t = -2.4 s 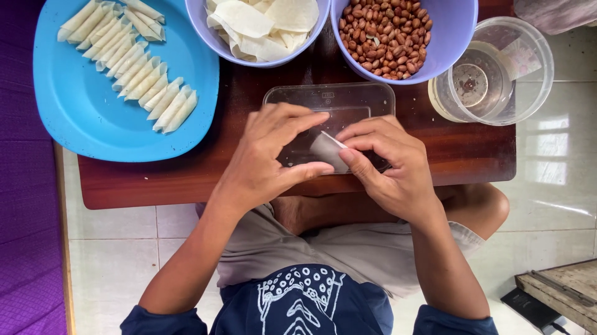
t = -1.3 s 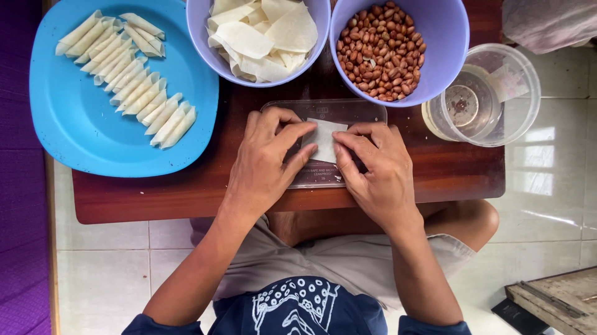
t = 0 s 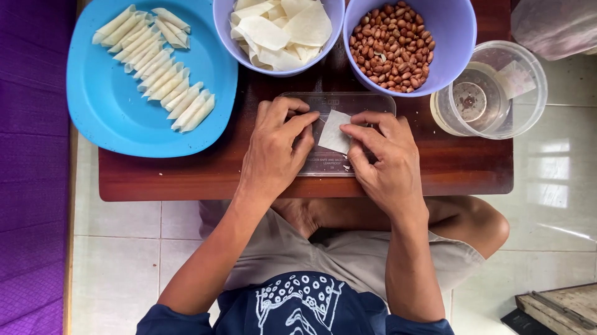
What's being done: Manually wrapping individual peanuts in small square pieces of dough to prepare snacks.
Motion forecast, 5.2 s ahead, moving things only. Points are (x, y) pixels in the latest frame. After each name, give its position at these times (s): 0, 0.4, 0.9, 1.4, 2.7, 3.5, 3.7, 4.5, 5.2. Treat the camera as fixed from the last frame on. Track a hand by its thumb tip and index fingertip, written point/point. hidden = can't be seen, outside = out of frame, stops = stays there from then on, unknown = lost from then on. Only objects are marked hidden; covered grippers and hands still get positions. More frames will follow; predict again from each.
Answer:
square white dough wrapper: (336, 132) (340, 128) (335, 127) (342, 139) (322, 125) (318, 142) (313, 139) (309, 130) (309, 127)
left hand: (312, 128)/(321, 118) (319, 130)/(322, 115) (330, 135)/(328, 111) (326, 138)/(327, 134) (329, 132)/(332, 97) (310, 126)/(313, 120) (305, 123)/(310, 119) (315, 132)/(316, 121) (304, 124)/(308, 124)
right hand: (353, 137)/(339, 127) (357, 135)/(343, 125) (350, 129)/(336, 119) (340, 142)/(336, 126) (332, 124)/(335, 110) (322, 126)/(320, 121) (320, 125)/(318, 121) (322, 128)/(320, 124) (324, 131)/(323, 131)

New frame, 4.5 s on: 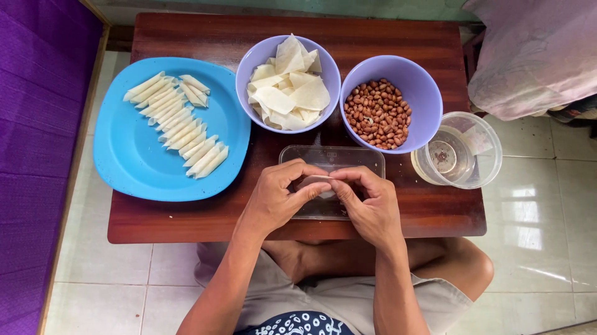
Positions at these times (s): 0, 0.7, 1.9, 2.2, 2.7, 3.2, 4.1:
square white dough wrapper: (321, 183) (321, 181) (328, 172) (329, 162) (325, 157) (318, 155) (334, 163)
left hand: (327, 186)/(328, 177) (318, 179)/(321, 179) (324, 167)/(331, 159) (321, 158)/(330, 155) (318, 156)/(323, 152) (316, 155)/(321, 148) (321, 164)/(326, 153)
right hand: (331, 182)/(329, 178) (333, 184)/(332, 184) (338, 167)/(335, 158) (336, 157)/(335, 143) (335, 154)/(331, 149) (333, 147)/(329, 145) (351, 163)/(356, 145)

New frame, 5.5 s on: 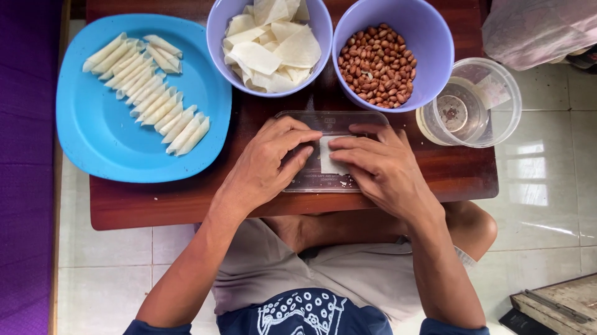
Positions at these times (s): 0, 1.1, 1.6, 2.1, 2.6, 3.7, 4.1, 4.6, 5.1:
square white dough wrapper: (336, 154) (339, 147) (339, 147) (339, 147) (339, 147) (336, 156) (331, 149) (331, 141) (330, 138)
left hand: (310, 149)/(321, 138) (355, 84)/(362, 75) (347, 85)/(358, 74) (348, 85)/(358, 78) (347, 87)/(356, 82) (319, 166)/(327, 154) (320, 166)/(320, 157) (321, 167)/(319, 159) (321, 158)/(313, 158)
right hand: (349, 157)/(331, 157) (407, 107)/(409, 90) (393, 67)/(382, 52) (414, 37)/(411, 36) (414, 49)/(411, 44) (355, 171)/(351, 162) (338, 170)/(334, 163) (334, 169)/(330, 161) (333, 166)/(329, 155)

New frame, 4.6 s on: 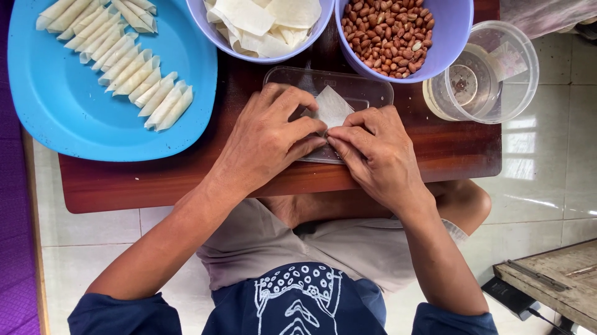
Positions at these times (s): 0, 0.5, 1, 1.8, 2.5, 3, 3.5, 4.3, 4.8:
right hand: (334, 142)/(330, 132) (333, 138)/(329, 125) (334, 133)/(330, 123) (336, 141)/(338, 132) (334, 139)/(330, 128) (333, 134)/(333, 126) (334, 132)/(334, 126) (333, 130)/(329, 120) (335, 131)/(330, 120)

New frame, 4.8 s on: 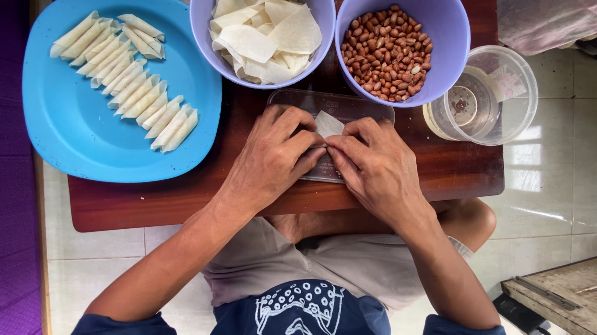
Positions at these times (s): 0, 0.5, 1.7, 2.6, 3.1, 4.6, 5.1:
square white dough wrapper: (327, 128) (327, 134) (321, 130) (317, 129) (307, 131) (254, 157) (165, 191)
clear rectangular plastic lid: (328, 137) (328, 145) (325, 144) (325, 146) (323, 147) (302, 148) (302, 148)
left hand: (318, 149)/(315, 145) (319, 158)/(315, 153) (316, 144)/(314, 139) (311, 140)/(311, 133) (308, 137)/(309, 116) (257, 173)/(261, 159) (173, 199)/(183, 190)
right hand: (335, 150)/(329, 139) (333, 155)/(331, 148) (325, 145)/(323, 139) (322, 140)/(321, 131) (320, 135)/(319, 126) (268, 166)/(264, 177) (193, 199)/(189, 202)

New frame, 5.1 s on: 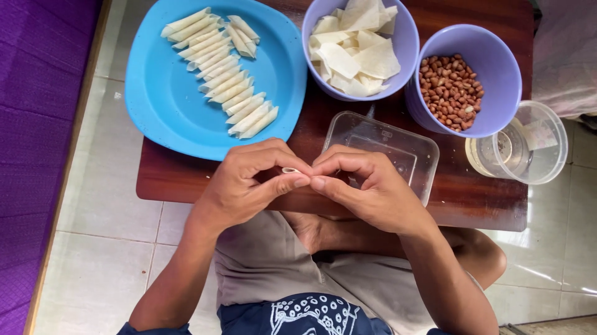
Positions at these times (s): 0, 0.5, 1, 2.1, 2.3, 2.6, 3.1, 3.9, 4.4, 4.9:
square white dough wrapper: (294, 172) (272, 107) (260, 62) (250, 58) (249, 55) (248, 55) (248, 54) (249, 56) (256, 67) hidden
square white dough wrapper: (338, 60) (338, 60) (338, 60) (338, 60) (338, 60) (338, 60) (338, 60) (338, 60) (349, 51) (362, 41)
left hand: (305, 180)/(312, 174) (231, 123)/(236, 116) (223, 57)/(222, 47) (225, 57)/(223, 48) (226, 56)/(223, 48) (224, 55)/(222, 47) (224, 53)/(222, 45) (226, 56)/(224, 47) (232, 58)/(231, 50) outside
right hand: (315, 184)/(307, 186) (279, 118)/(286, 116) (278, 72)/(289, 71) (265, 60)/(271, 68) (264, 57)/(270, 64) (261, 51)/(270, 63) (264, 55)/(266, 54) (269, 60)/(256, 44) (306, 34)/(297, 9) (393, 35)/(375, 16)

